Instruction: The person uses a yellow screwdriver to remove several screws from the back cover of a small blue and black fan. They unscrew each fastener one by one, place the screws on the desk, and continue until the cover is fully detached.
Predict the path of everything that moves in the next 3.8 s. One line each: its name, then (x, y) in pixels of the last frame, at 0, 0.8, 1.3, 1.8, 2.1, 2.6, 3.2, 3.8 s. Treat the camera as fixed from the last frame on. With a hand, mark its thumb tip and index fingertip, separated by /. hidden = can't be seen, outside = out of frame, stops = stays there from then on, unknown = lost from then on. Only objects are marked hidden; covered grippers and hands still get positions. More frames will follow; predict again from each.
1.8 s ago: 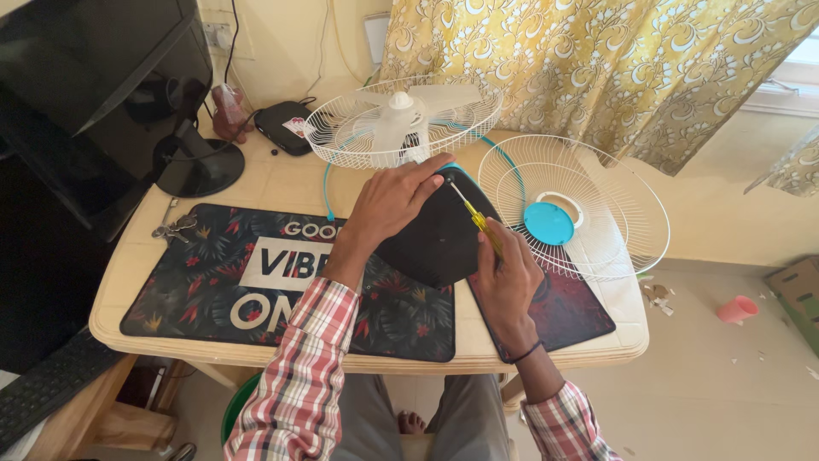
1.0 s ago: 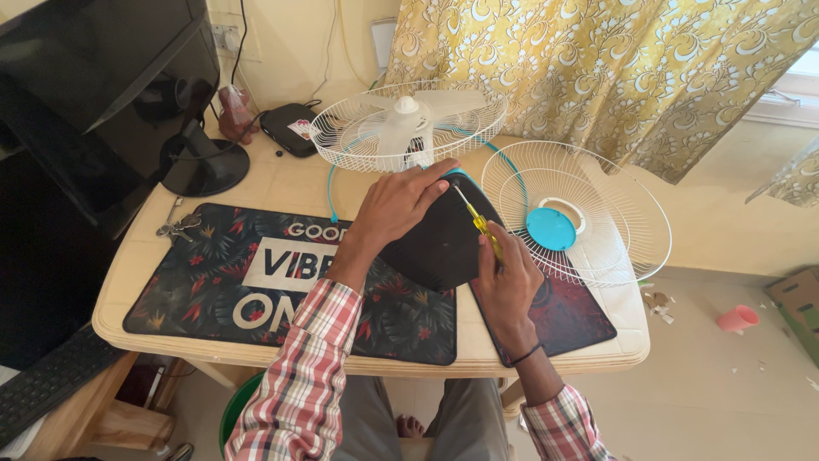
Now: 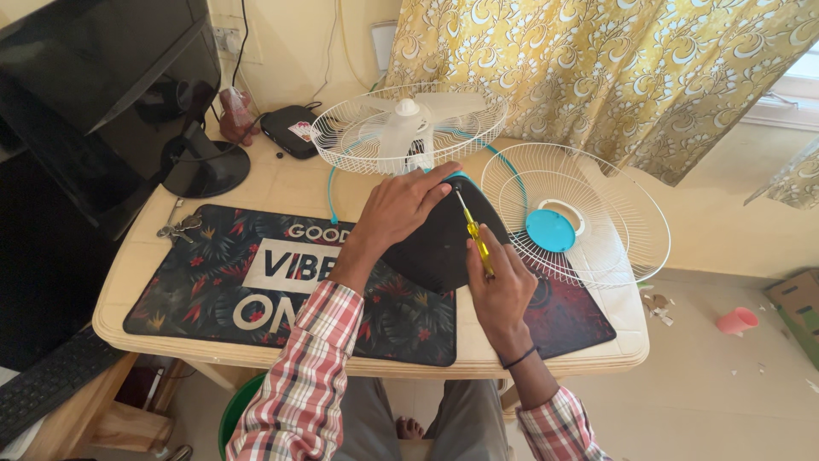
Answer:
yellow screwdriver: (472, 228) (468, 224) (469, 224) (468, 227) (467, 223) (489, 237) (481, 230) (482, 228)
right hand: (471, 243)/(483, 225) (471, 244)/(474, 222) (463, 250)/(463, 225) (469, 242)/(477, 226) (474, 245)/(469, 224) (487, 248)/(502, 250) (495, 253)/(498, 236) (495, 247)/(501, 230)

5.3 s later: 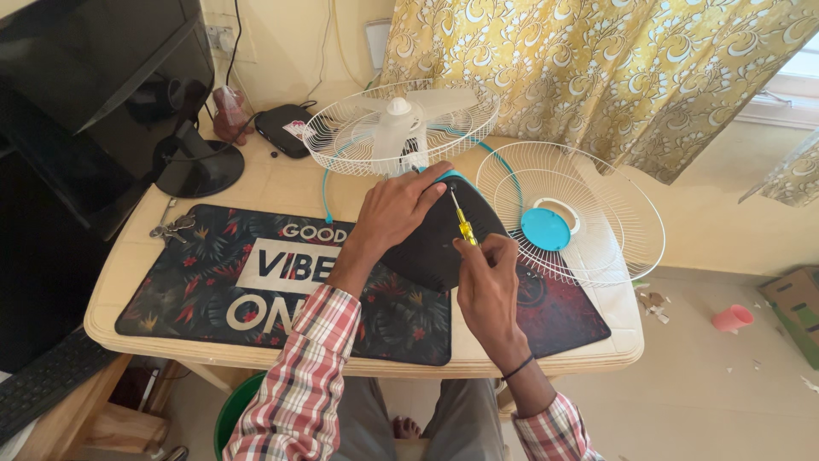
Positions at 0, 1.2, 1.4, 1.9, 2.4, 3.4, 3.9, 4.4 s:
right hand: (467, 259)/(461, 241) (476, 257)/(469, 233) (473, 253)/(478, 231) (477, 246)/(486, 228) (476, 244)/(483, 226) (473, 246)/(478, 220) (467, 252)/(464, 226) (471, 244)/(481, 232)

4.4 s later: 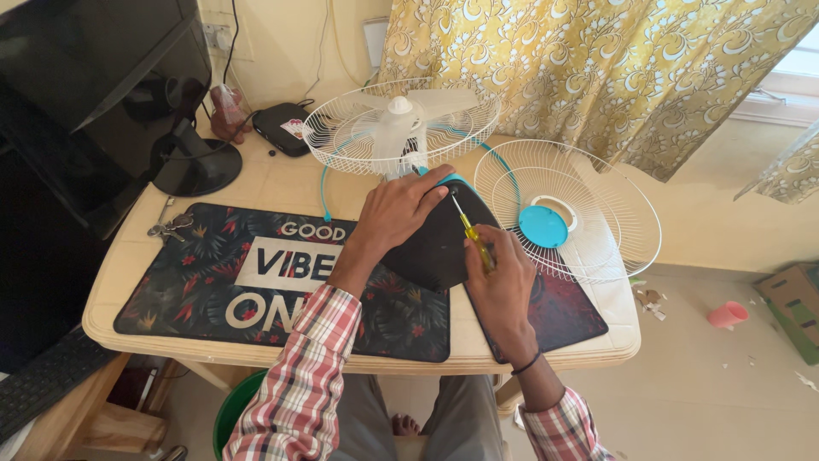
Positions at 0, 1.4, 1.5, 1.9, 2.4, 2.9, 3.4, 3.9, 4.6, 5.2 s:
right hand: (470, 243)/(479, 231) (471, 240)/(476, 224) (469, 241)/(473, 225) (469, 247)/(465, 228) (481, 261)/(476, 231) (498, 244)/(497, 236) (492, 249)/(496, 228) (493, 248)/(495, 228) (479, 248)/(488, 229) (472, 252)/(473, 236)

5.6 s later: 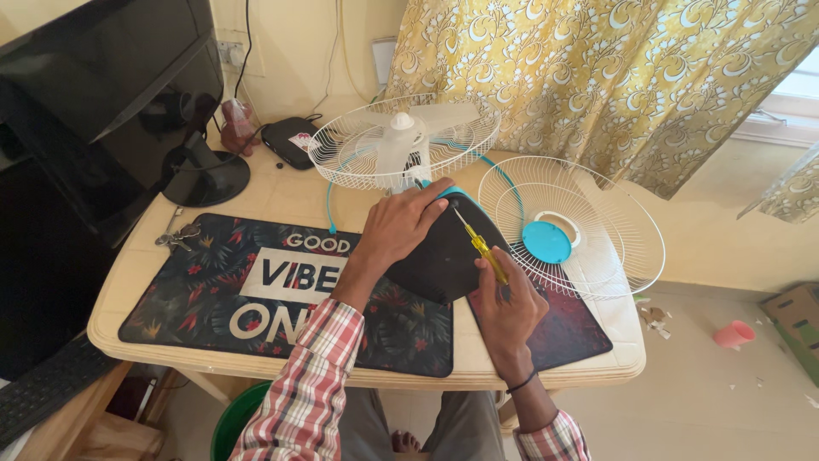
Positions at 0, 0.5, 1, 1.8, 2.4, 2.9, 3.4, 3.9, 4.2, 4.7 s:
right hand: (485, 263)/(498, 246) (490, 258)/(498, 245) (482, 259)/(496, 244) (475, 261)/(481, 254) (474, 259)/(483, 245) (477, 269)/(481, 255) (481, 270)/(487, 250) (479, 267)/(484, 247) (474, 274)/(470, 248) (475, 266)/(488, 244)

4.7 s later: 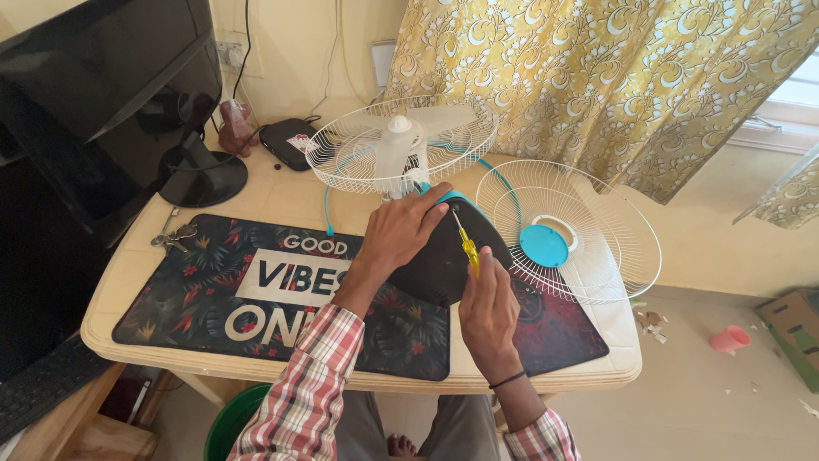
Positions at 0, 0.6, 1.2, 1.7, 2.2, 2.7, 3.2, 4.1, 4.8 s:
right hand: (474, 268)/(487, 246) (468, 272)/(473, 251) (480, 283)/(471, 243) (470, 278)/(465, 245) (480, 268)/(485, 242) (476, 265)/(480, 239) (469, 272)/(461, 246) (478, 260)/(484, 239) (482, 261)/(484, 238)

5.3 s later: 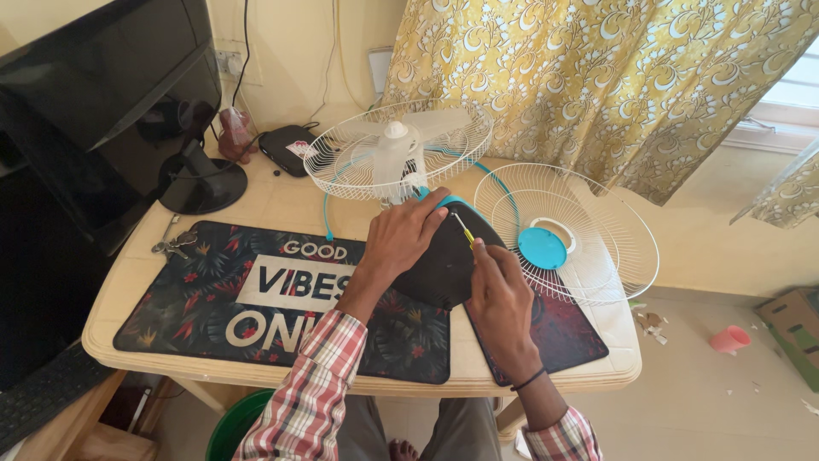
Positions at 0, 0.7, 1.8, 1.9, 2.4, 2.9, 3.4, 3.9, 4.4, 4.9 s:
yellow screwdriver: (472, 242) (471, 242) (521, 263) (511, 258) (493, 246) (483, 232) (479, 228) (472, 231) (466, 229) (474, 228)
left hand: (444, 210)/(443, 190) (444, 210)/(445, 190) (440, 200)/(434, 173) (446, 218)/(431, 171) (454, 204)/(445, 167) stops
right hand: (478, 264)/(475, 240) (478, 268)/(474, 243) (540, 272)/(519, 272) (532, 271)/(514, 256) (507, 270)/(518, 253) (495, 252)/(503, 237) (494, 250)/(500, 236) (479, 254)/(493, 238) (474, 257)/(477, 239) (481, 256)/(480, 239)

